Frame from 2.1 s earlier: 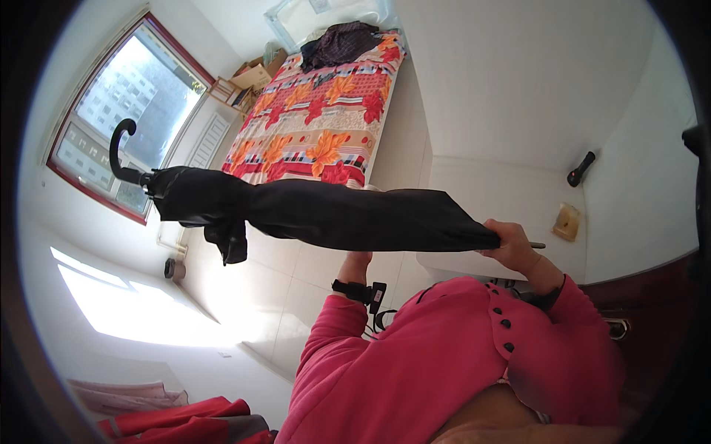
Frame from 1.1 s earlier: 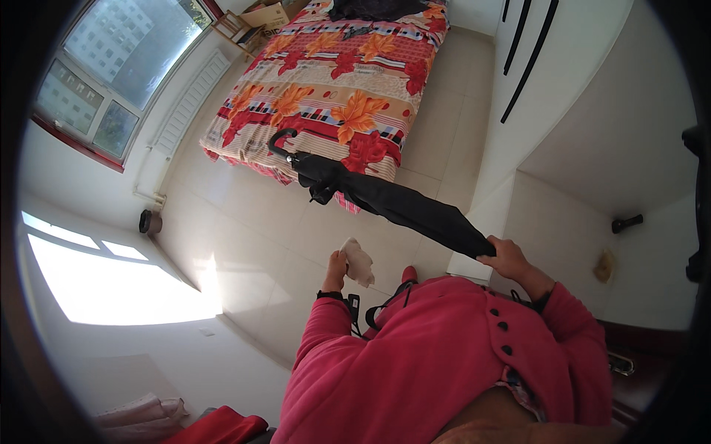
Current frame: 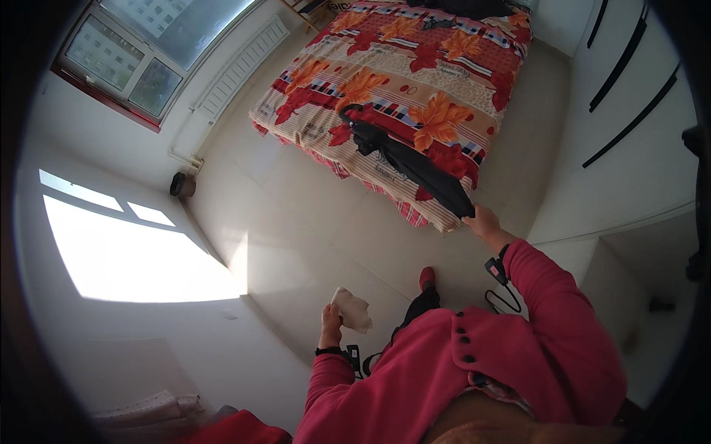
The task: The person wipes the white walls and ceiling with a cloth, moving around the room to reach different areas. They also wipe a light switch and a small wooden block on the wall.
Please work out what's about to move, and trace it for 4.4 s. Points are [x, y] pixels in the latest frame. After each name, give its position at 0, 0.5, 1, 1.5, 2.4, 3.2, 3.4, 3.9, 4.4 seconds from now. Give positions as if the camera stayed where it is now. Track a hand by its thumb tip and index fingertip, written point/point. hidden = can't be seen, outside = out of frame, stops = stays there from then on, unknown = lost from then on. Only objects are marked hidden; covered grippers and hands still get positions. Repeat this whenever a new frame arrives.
black folded umbrella: [409, 162] [393, 148] [431, 171] stops
off-white cleaning cloth: [352, 310] [342, 321] [363, 279] [535, 289] [622, 294] [626, 307] [624, 305] [603, 297] [649, 323]
left hand: [336, 305]/[340, 303] [326, 317]/[330, 318] [348, 268]/[353, 268] [536, 273]/[540, 272] [585, 275]/[583, 262] [613, 290]/[617, 285] [613, 290]/[618, 281] [583, 285]/[586, 281] [622, 243]/[624, 239]
right hand: [463, 218]/[471, 210] [450, 208]/[451, 198] [456, 245]/[457, 239] [547, 290]/[535, 258] [627, 306]/[629, 288] [642, 337]/[640, 306] [633, 338]/[628, 301] [610, 312]/[609, 291] [656, 331]/[658, 315]

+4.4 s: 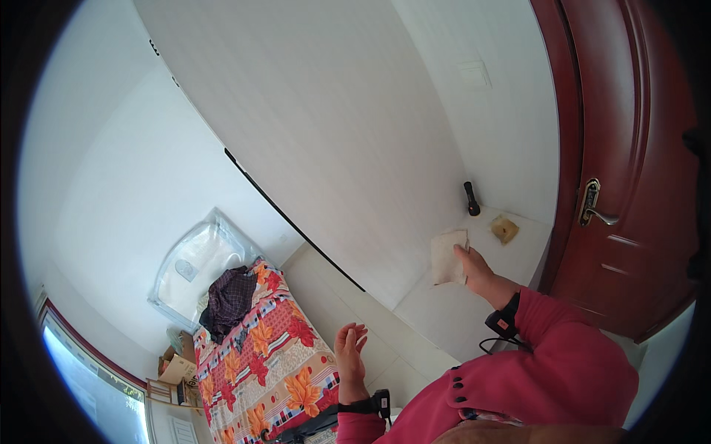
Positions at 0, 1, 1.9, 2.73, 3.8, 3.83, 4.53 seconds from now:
off-white cleaning cloth: [449, 256] [417, 83] [350, 13] [406, 37] [194, 55] [192, 54] [385, 7]
left hand: [350, 330]/[352, 323] [241, 185]/[216, 205] [245, 187]/[223, 195] [257, 182]/[236, 182] [263, 185]/[238, 184] [263, 185]/[238, 184] [258, 190]/[236, 188]
right hand: [455, 245]/[445, 242] [404, 92]/[410, 80] [337, 23]/[340, 7] [389, 33]/[397, 25] [194, 86]/[180, 68] [193, 81]/[181, 64] [364, 8]/outside

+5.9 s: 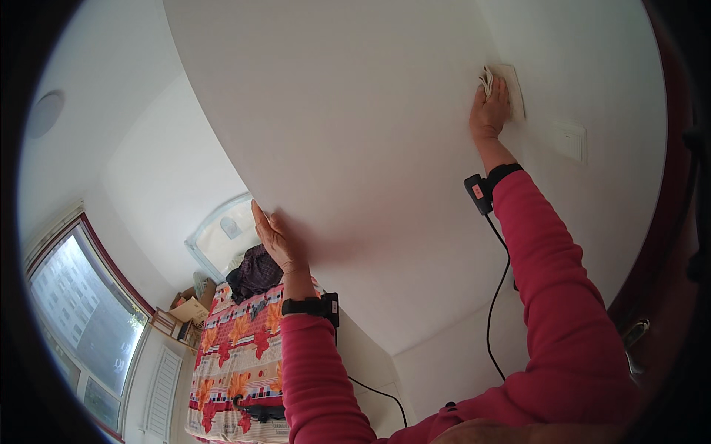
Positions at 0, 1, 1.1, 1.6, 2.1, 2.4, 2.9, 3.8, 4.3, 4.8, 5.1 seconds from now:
off-white cleaning cloth: [502, 90] [355, 125] [418, 99] [511, 126] [280, 153] [341, 231] [509, 155] [325, 218] [502, 120] [519, 223] [502, 225]
right hand: [477, 84]/[492, 73] [353, 157]/[341, 128] [403, 124]/[405, 97] [492, 119]/[506, 110] [280, 187]/[268, 158] [341, 251]/[321, 231] [489, 159]/[502, 145] [320, 241]/[305, 222] [481, 125]/[492, 111] [508, 217]/[518, 208] [491, 218]/[504, 209]

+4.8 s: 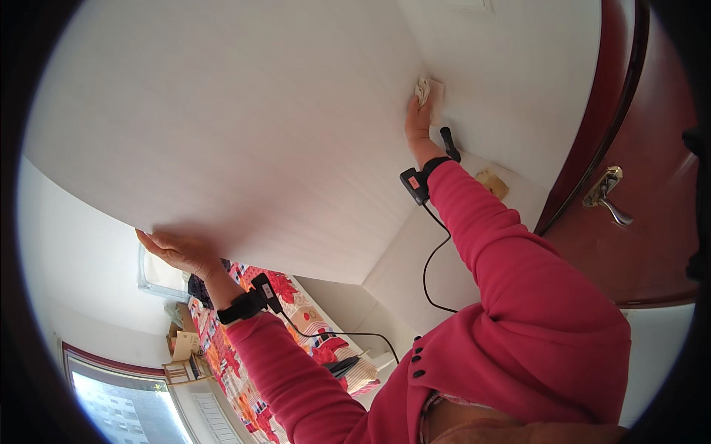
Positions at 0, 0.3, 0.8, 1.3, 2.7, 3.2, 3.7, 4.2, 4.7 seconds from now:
off-white cleaning cloth: [428, 98] [410, 106] [261, 232] [398, 24] [244, 245] [307, 263] [334, 272] [370, 267] [314, 214]
left hand: [152, 236]/[141, 227] [152, 236]/[141, 227] [154, 235]/[142, 225] [154, 238]/[140, 230] [276, 266]/[243, 259] [325, 277]/[306, 270] [334, 278]/[332, 276] [371, 274]/[372, 270] [324, 235]/[312, 226]
right hand: [412, 95]/[421, 82] [394, 103]/[406, 89] [274, 258]/[250, 250] [375, 34]/[382, 18] [266, 257]/[238, 255] [326, 275]/[310, 276] [352, 282]/[343, 284] [378, 275]/[373, 276] [329, 233]/[324, 233]

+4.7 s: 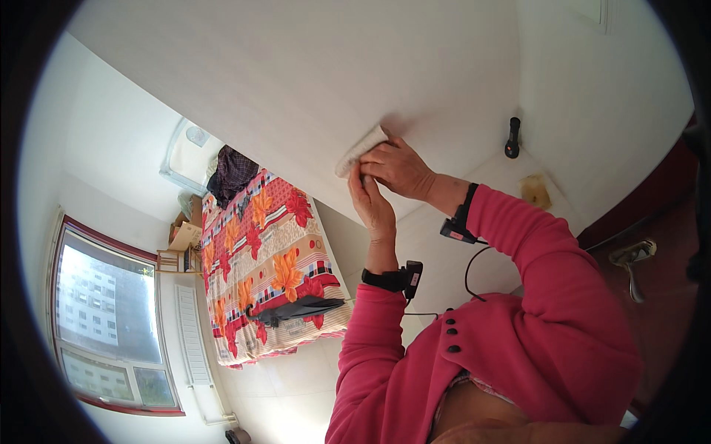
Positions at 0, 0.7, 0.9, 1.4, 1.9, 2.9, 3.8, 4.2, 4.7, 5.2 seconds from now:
off-white cleaning cloth: [362, 151] [358, 129] [402, 168] [429, 199] [423, 143] [440, 120] [448, 185] [447, 185] [445, 187] [446, 193]
left hand: [365, 175]/[356, 161] [362, 155]/[359, 141] [402, 186]/[401, 177] [421, 210]/[424, 205] [413, 159]/[415, 149] [428, 136]/[432, 128] [439, 197]/[442, 193] [442, 200]/[443, 198] [434, 188]/[438, 194] [437, 194]/[443, 194]
right hand: [370, 175]/[366, 173] [373, 148]/[371, 142] [409, 181]/[409, 180] [433, 209]/[430, 208] [426, 156]/[422, 150] [446, 135]/[441, 129] [451, 195]/[450, 193] [450, 196]/[447, 194] [447, 183]/[446, 189] [447, 181]/[446, 186]

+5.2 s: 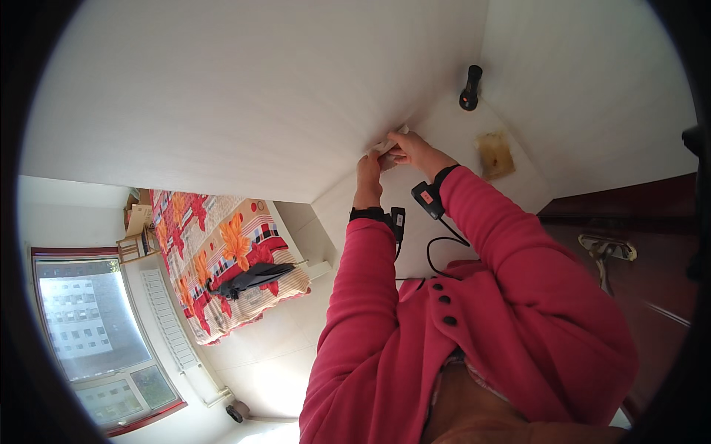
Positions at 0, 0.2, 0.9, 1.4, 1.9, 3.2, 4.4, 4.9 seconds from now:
off-white cleaning cloth: [387, 149] [392, 147] [308, 101] [342, 44] outside [424, 44] [449, 29] [427, 99]
left hand: [375, 151]/[383, 150] [378, 148]/[387, 146] [280, 116]/[300, 102] unknown
right hand: [386, 135]/[387, 139] [388, 136]/[389, 140] [307, 86]/[319, 98] unknown

